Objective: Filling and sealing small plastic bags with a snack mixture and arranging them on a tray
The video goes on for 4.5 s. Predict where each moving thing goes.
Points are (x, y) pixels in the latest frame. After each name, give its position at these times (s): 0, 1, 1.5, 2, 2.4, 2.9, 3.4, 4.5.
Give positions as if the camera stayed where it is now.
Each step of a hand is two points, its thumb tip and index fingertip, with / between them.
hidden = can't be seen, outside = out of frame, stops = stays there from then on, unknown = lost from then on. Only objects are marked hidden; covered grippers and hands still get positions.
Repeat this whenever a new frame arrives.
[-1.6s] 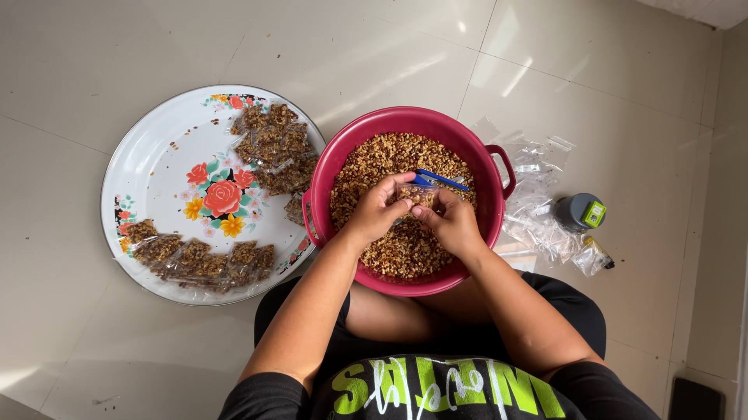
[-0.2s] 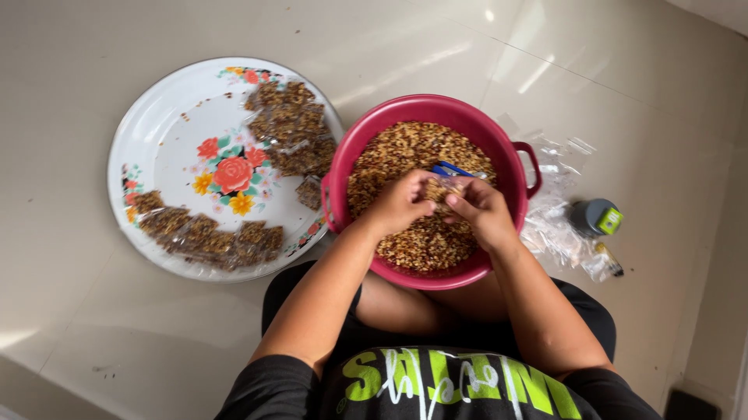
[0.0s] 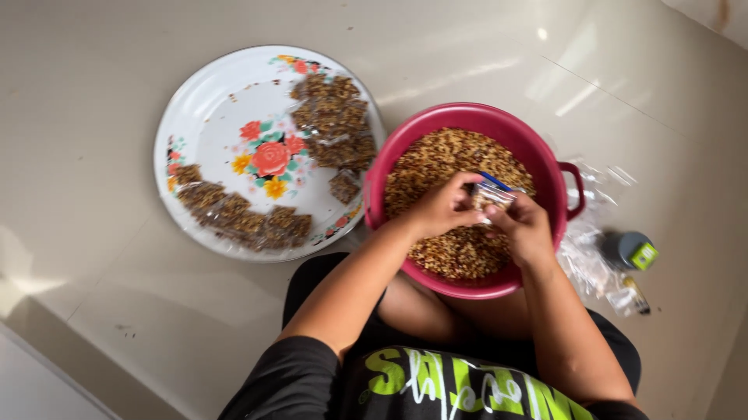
small clear bag of snack mix: (491, 199) (314, 115) (331, 89) hidden hidden hidden hidden hidden
small clear bag of snack mix: hidden hidden hidden hidden hidden (272, 210) (415, 191) (474, 209)
left hand: (481, 215)/(483, 183) (315, 119)/(310, 120) (341, 88)/(338, 95) (233, 212)/(246, 188) (292, 212)/(279, 200) (278, 217)/(273, 189) (414, 195)/(431, 179) (473, 193)/(478, 192)
right hand: (487, 207)/(493, 197) (503, 210)/(495, 196) (502, 215)/(494, 205) (496, 209)/(490, 198) (491, 206)/(487, 197) (488, 210)/(484, 200) (450, 247)/(468, 213) (494, 205)/(495, 203)

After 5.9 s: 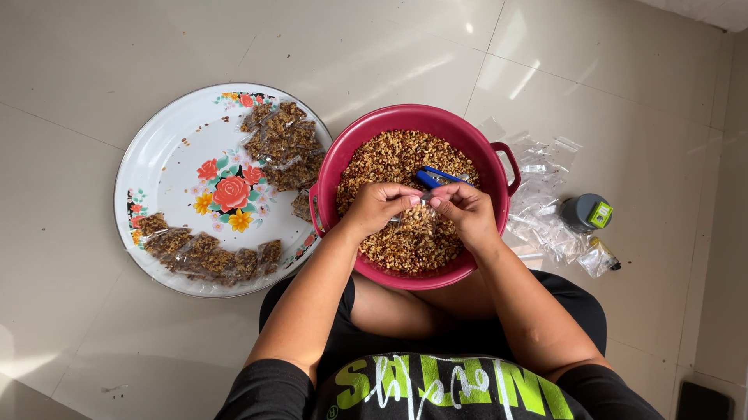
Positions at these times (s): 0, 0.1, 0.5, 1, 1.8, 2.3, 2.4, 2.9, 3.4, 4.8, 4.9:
right hand: (429, 198)/(435, 192) (429, 199)/(433, 193) (436, 202)/(437, 198) (428, 208)/(432, 201) (429, 202)/(439, 205) (426, 205)/(430, 211) (430, 201)/(433, 208) (431, 200)/(433, 204) (429, 218)/(427, 201) (436, 182)/(435, 183) (433, 182)/(433, 182)

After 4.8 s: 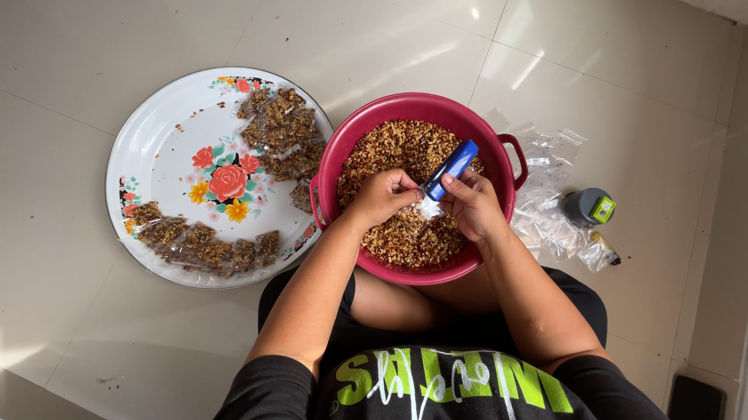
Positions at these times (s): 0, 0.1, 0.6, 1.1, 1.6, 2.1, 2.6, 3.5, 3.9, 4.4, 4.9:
small clear bag of snack mix: (425, 207) (427, 207) (423, 209) (428, 202) (428, 202) (425, 198) (422, 193) stops
left hand: (420, 196)/(420, 191) (421, 197)/(420, 191) (432, 188)/(428, 173) (436, 197)/(431, 192) (436, 198)/(434, 192) (441, 207)/(439, 191) (428, 198)/(423, 196) (439, 209)/(433, 191) (434, 210)/(431, 193) (433, 209)/(431, 193) (439, 208)/(437, 192)

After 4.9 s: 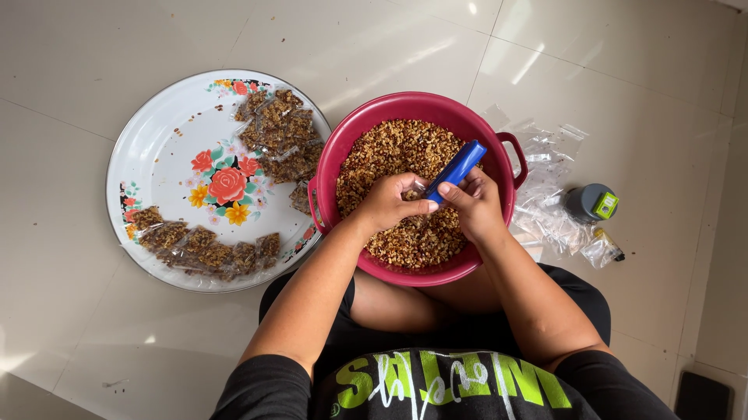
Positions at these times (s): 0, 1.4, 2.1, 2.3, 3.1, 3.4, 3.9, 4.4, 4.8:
small clear bag of snack mix: (415, 194) (416, 196) (418, 193) (417, 194) (419, 194) (419, 193) (413, 173) (427, 179) (429, 179)
blue stapler: (456, 171) (461, 173) (462, 172) (461, 173) (462, 170) (462, 169) (453, 171) (440, 167) (440, 167)
left hand: (438, 209)/(435, 192) (444, 214)/(436, 184) (440, 208)/(437, 189) (442, 208)/(438, 188) (444, 208)/(440, 190) (429, 214)/(430, 186) (418, 186)/(416, 163) (426, 193)/(429, 168) (429, 189)/(426, 181)
right hand: (441, 183)/(448, 176) (447, 190)/(454, 175) (444, 186)/(453, 175) (443, 185)/(452, 176) (444, 182)/(451, 175) (451, 177)/(451, 175) (451, 195)/(476, 168) (428, 194)/(441, 189) (423, 191)/(433, 193)

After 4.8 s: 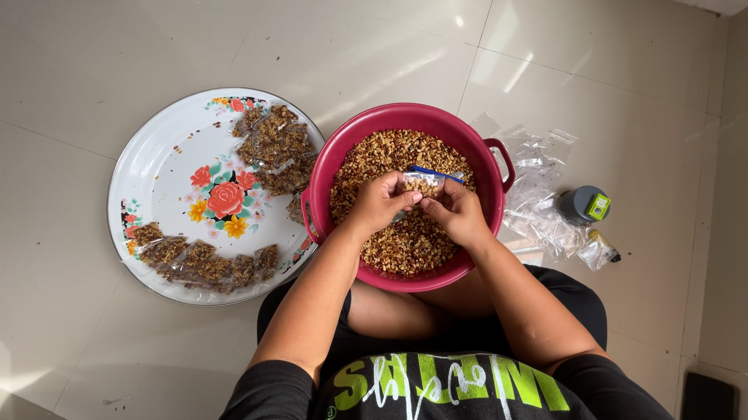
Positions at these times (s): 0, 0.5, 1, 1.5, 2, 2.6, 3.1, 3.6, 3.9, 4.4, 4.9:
small clear bag of snack mix: (421, 186) (427, 186) (425, 186) (420, 180) (424, 183) (426, 186) (422, 184) (427, 180) (432, 185) (429, 184) (246, 158)
left hand: (420, 196)/(418, 188) (417, 193)/(415, 198) (420, 202)/(414, 199) (435, 202)/(437, 180) (422, 192)/(420, 187) (423, 195)/(417, 199) (419, 190)/(416, 187) (421, 193)/(415, 192) (425, 197)/(423, 191) (419, 185)/(418, 175) (240, 168)/(231, 164)
right hand: (415, 198)/(425, 200) (427, 193)/(429, 193) (424, 194)/(430, 192) (424, 199)/(431, 178) (429, 192)/(438, 197) (432, 190)/(437, 196) (425, 197)/(431, 195) (437, 188)/(434, 192) (439, 187)/(441, 186) (452, 181)/(445, 170) (449, 188)/(450, 176)

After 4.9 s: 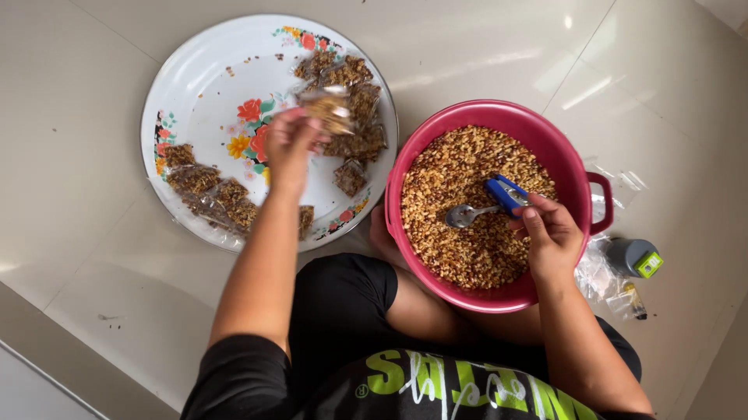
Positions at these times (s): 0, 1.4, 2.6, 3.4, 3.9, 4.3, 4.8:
small clear bag of snack mix: (327, 112) (278, 72) stops
small clear bag of snack mix: hidden hidden (235, 208) (453, 316) (525, 241) (522, 239) (503, 237)
left hand: (317, 121)/(307, 113) (179, 176)/(175, 167) (226, 205)/(235, 197) (455, 302)/(461, 291) (527, 246)/(532, 221) (529, 242)/(533, 221) (506, 223)/(512, 215)
right hand: (530, 210)/(533, 197) (519, 211)/(518, 203) (509, 228)/(507, 218) (543, 346)/(554, 307) (538, 226)/(542, 219) (525, 226)/(528, 221) (516, 226)/(518, 215)

